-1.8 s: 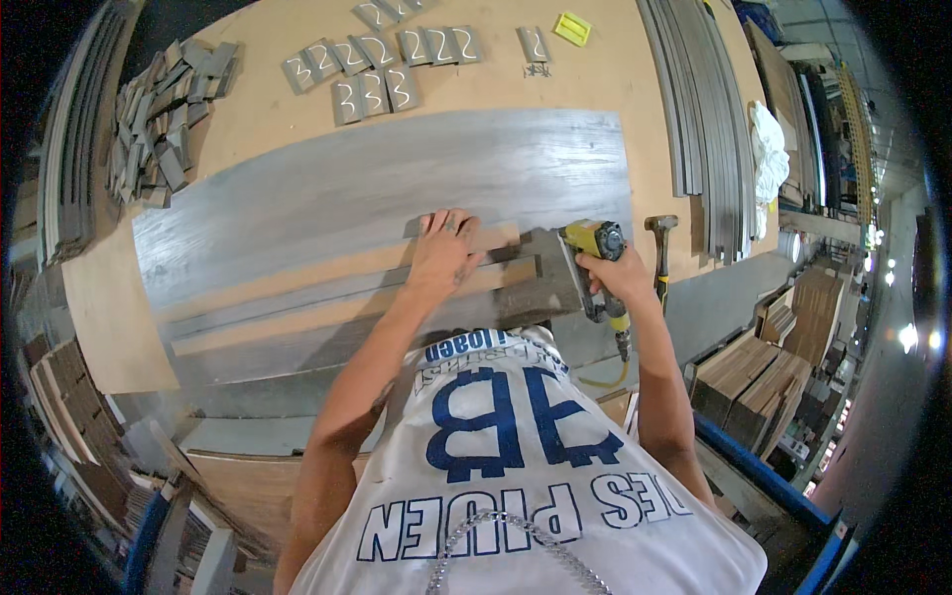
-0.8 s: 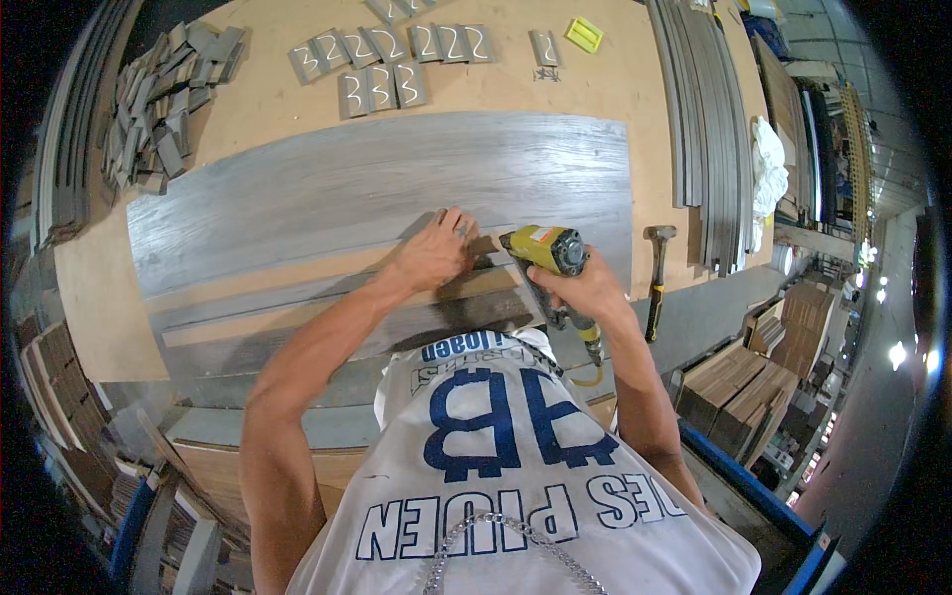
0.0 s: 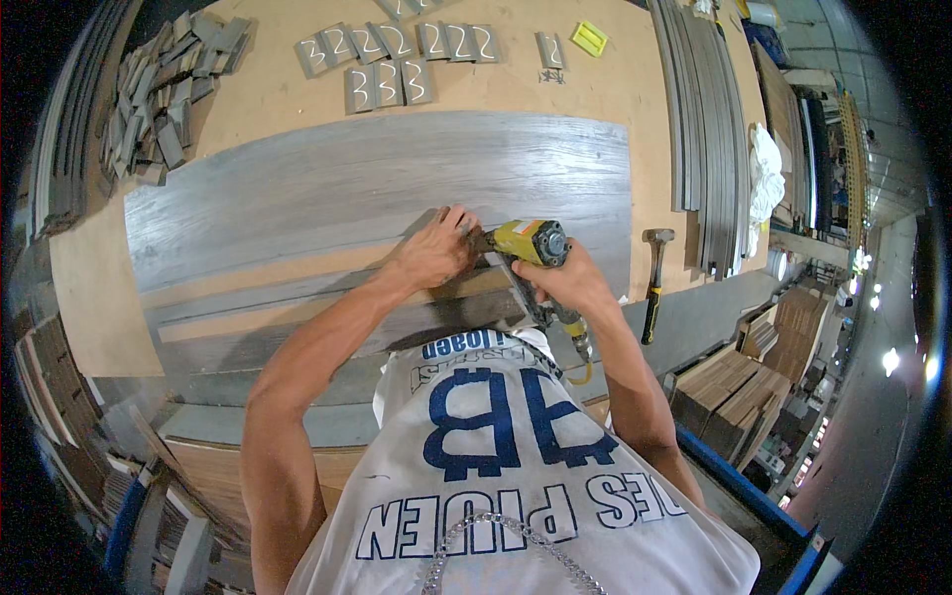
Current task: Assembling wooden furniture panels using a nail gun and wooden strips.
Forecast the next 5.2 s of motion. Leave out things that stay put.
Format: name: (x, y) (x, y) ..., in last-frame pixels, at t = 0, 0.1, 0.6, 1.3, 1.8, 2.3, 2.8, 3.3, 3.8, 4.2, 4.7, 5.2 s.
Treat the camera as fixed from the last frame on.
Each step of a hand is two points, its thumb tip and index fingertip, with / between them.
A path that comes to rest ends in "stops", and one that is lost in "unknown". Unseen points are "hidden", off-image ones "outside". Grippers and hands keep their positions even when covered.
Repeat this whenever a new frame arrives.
yellow pneumatic nail gun: (528, 256) (529, 256) (531, 256) (538, 264) (605, 238) (603, 232) (610, 246) stops
long wooden strip with grey face: (323, 263) (324, 263) (325, 266) (323, 260) (315, 243) stops
long wooden strip with grey face: (312, 308) (312, 308) (312, 308) (312, 308) (312, 308) (312, 308) (312, 308) (312, 308) (373, 294) (372, 307) (361, 299) (343, 290)
small grey block with glue squiggle: (359, 89) (359, 89) (359, 89) (359, 89) (359, 89) (344, 87) (392, 145) (554, 305) (553, 257) (515, 275) (535, 272) (522, 270)
left hand: (468, 252)/(486, 227) (464, 258)/(480, 232) (465, 262)/(476, 239) (456, 257)/(471, 223) (404, 141)/(369, 110) (354, 115)/(319, 88) (370, 176)/(342, 128) (503, 319)/(527, 241) (487, 283)/(474, 250) (484, 319)/(482, 281) (476, 302)/(472, 266) (448, 288)/(445, 254)
right hand: (520, 269)/(530, 267) (519, 268)/(529, 265) (523, 268)/(532, 265) (530, 277)/(546, 267) (575, 263)/(607, 231) (572, 262)/(604, 230) (559, 271)/(583, 236) (567, 327)/(568, 287) (553, 279)/(569, 260) (534, 292)/(540, 266) (528, 292)/(527, 265) (507, 292)/(511, 260)

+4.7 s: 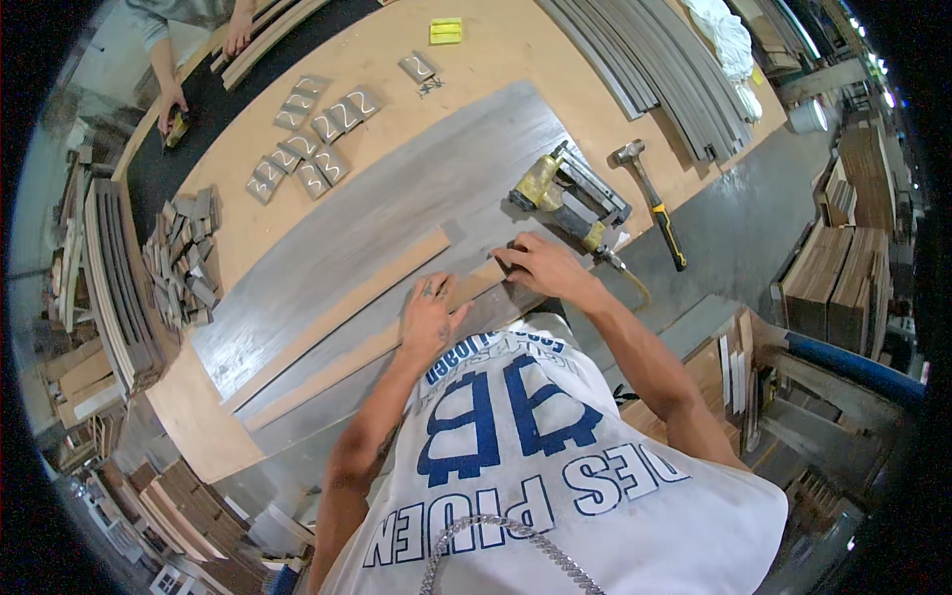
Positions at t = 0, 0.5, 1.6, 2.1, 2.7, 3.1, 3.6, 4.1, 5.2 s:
yellow pneumatic nail gun: (565, 193) (565, 193) (565, 193) (565, 193) (565, 193) (565, 193) (565, 193) (563, 216) (516, 277)
small grey block with glue squiggle: (503, 256) (495, 260) (514, 263) (501, 266) (502, 272) (495, 260) (494, 259) (486, 267) hidden
left hand: (470, 306)/(452, 278) (452, 304)/(436, 278) (483, 303)/(461, 256) (486, 295)/(478, 250) (493, 289)/(479, 247) (480, 296)/(481, 247) (492, 288)/(481, 246) (499, 289)/(472, 244) (503, 290)/(482, 245)
right hand: (515, 277)/(499, 253) (500, 285)/(487, 256) (507, 293)/(507, 252) (501, 285)/(512, 250) (501, 290)/(512, 262) (496, 271)/(509, 246) (516, 250)/(533, 219) (562, 226)/(575, 207) (535, 285)/(555, 271)

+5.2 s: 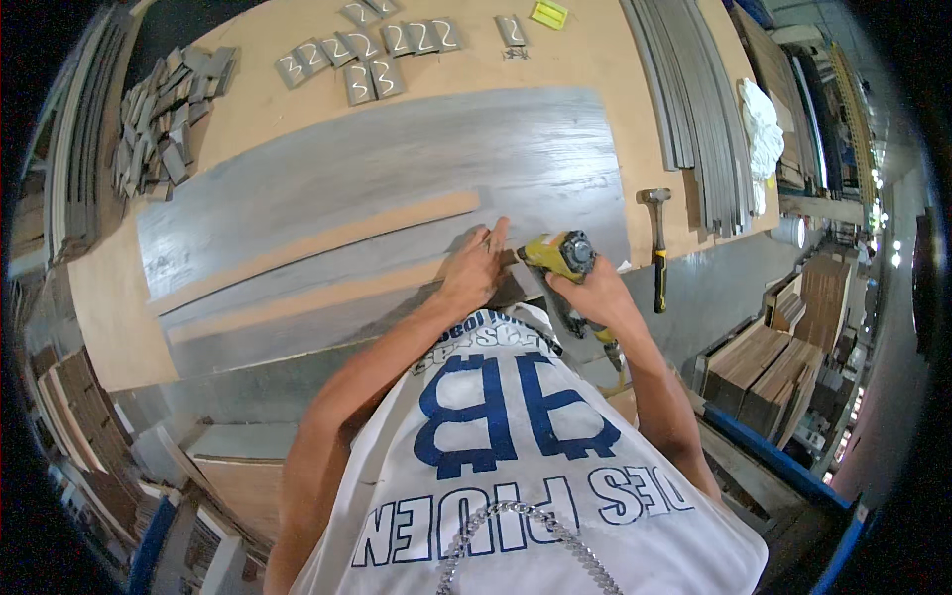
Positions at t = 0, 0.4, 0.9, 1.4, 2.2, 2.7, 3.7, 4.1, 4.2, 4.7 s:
yellow pneumatic nail gun: (558, 266) (557, 271) (580, 269) (525, 271) (532, 280) (526, 281) (583, 225) stops
long wooden strip with grey face: (314, 242) (314, 242) (314, 242) (314, 242) (314, 242) (314, 242) (296, 257) (300, 265) (300, 253) (295, 303)
long wooden strip with grey face: (339, 293) (339, 294) (340, 295) (339, 292) (343, 291) (336, 294) (194, 507) (190, 507) (184, 483) (246, 502)
left hand: (502, 274)/(499, 223) (499, 272)/(500, 217) (474, 279)/(470, 243) (477, 277)/(477, 249) (473, 279)/(476, 243) (462, 278)/(464, 242) outside outside (282, 583)/(285, 594) (311, 326)/(332, 291)
right hand: (552, 279)/(567, 273) (552, 283)/(567, 281) (569, 277)/(583, 274) (520, 282)/(537, 275) (529, 292)/(545, 286) (531, 291)/(544, 278) (447, 226)/(418, 201) (453, 244)/(428, 210) (459, 256)/(428, 208) (476, 335)/(445, 269)

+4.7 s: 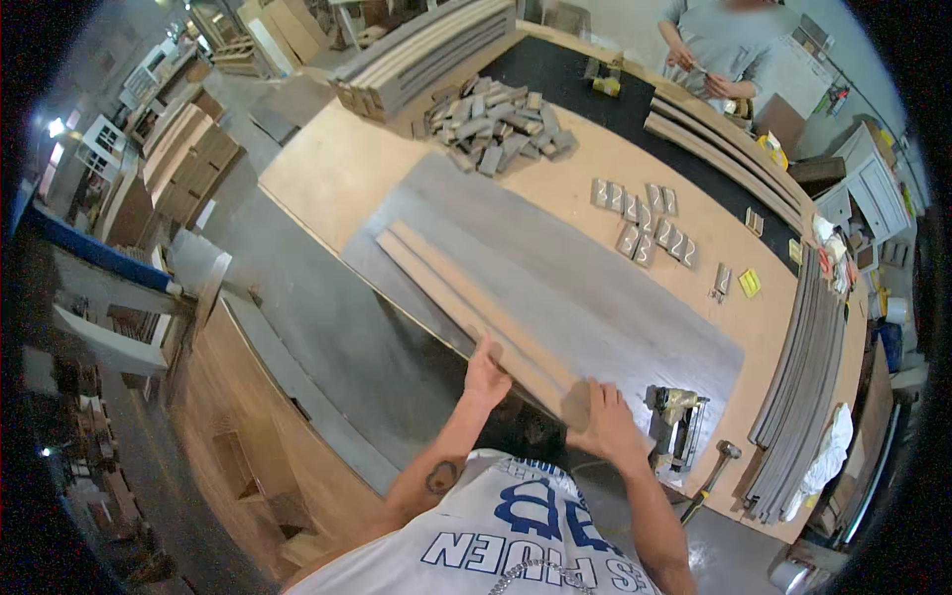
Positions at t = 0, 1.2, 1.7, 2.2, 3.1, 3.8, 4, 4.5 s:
long wooden strip with grey face: (491, 309) (347, 240) (292, 331) (263, 324) (346, 50) (380, 19) outside (383, 15)
long wooden strip with grey face: (472, 324) (210, 218) (189, 371) (137, 355) (225, 115) (240, 106) (247, 104) (245, 94)
left hand: (485, 331)/(509, 330) (347, 245)/(373, 247) (301, 296)/(331, 303) (266, 287)/(292, 307) (255, 120)/(267, 119) (265, 116)/(275, 115) stops
right hand: (572, 434)/(595, 379) (347, 394)/(398, 392) (258, 414)/(288, 428) (236, 398)/(254, 413) (313, 109)/(332, 116) (347, 63)/(370, 62) (322, 53)/(349, 42) (355, 57)/(373, 43)

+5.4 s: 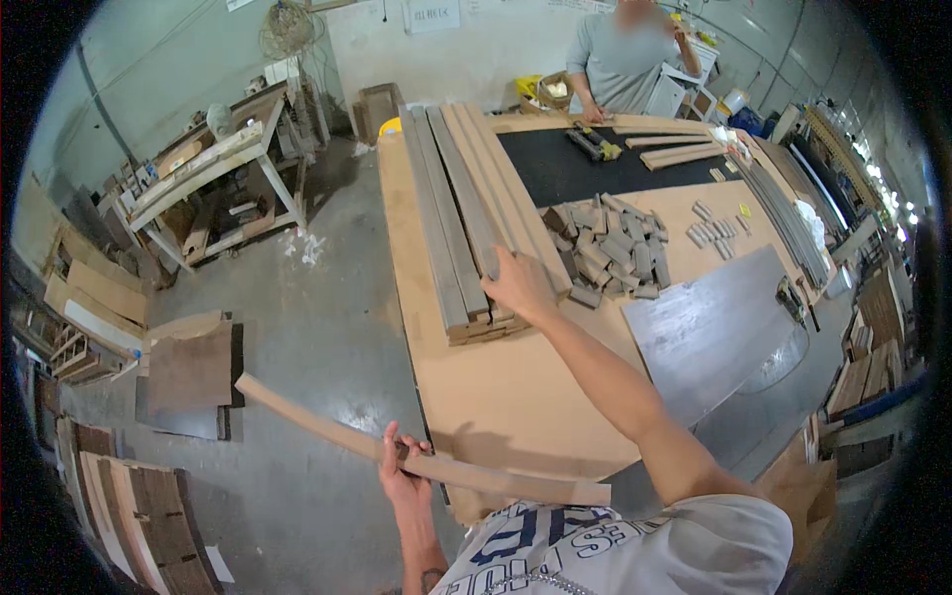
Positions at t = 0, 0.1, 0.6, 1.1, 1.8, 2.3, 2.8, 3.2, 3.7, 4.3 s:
long wooden strip with grey face: (412, 461) (413, 461) (418, 462) (503, 430) (650, 478) (635, 464) (616, 446) (598, 430) stops
left hand: (383, 440)/(394, 427) (383, 438)/(394, 424) (384, 439)/(395, 424) (460, 421)/(472, 419) (638, 450)/(634, 457) (748, 481)/(738, 484) (772, 433)/(765, 437) (768, 390)/(762, 394) (772, 400)/(768, 401) (777, 412)/(774, 408)
right hand: (487, 279)/(500, 248) (487, 280)/(501, 249) (501, 349)/(504, 330) (568, 449)/(568, 423) (646, 495)/(652, 480) (711, 531)/(716, 526) (838, 444)/(845, 448) (891, 369)/(887, 373) (837, 429)/(847, 423) (770, 479)/(768, 479)

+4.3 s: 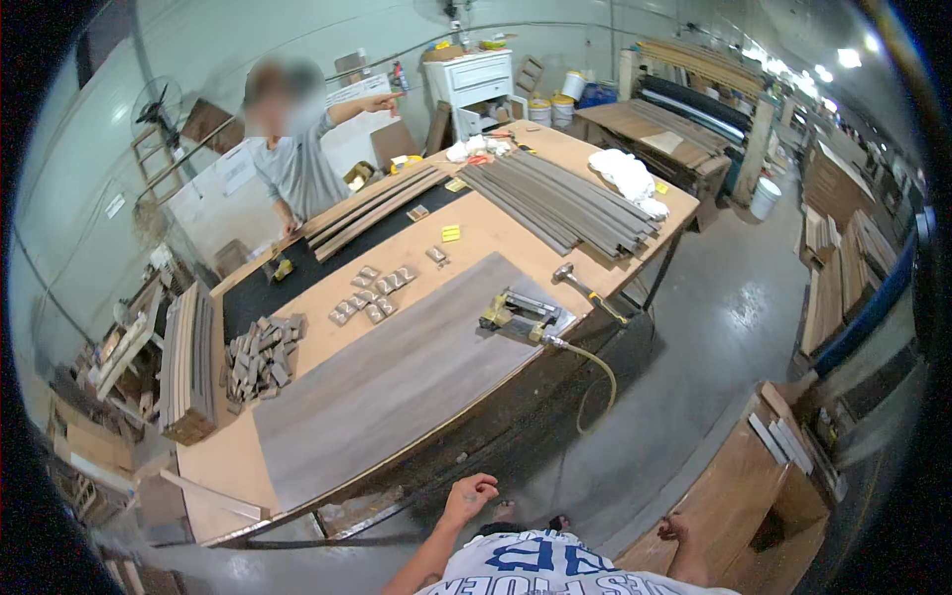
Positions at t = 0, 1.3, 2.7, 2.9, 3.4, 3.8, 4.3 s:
left hand: (490, 492)/(491, 485) (608, 438)/(602, 445) (673, 367)/(675, 374) (681, 366)/(683, 370) (681, 384)/(684, 393) (686, 370)/(683, 379) (678, 380)/(682, 387)
right hand: (661, 522)/(662, 521) (703, 514)/(700, 516) (814, 233)/(812, 236) (787, 224)/(785, 227) (789, 269)/(788, 274) (802, 313)/(800, 321) (781, 316)/(777, 320)

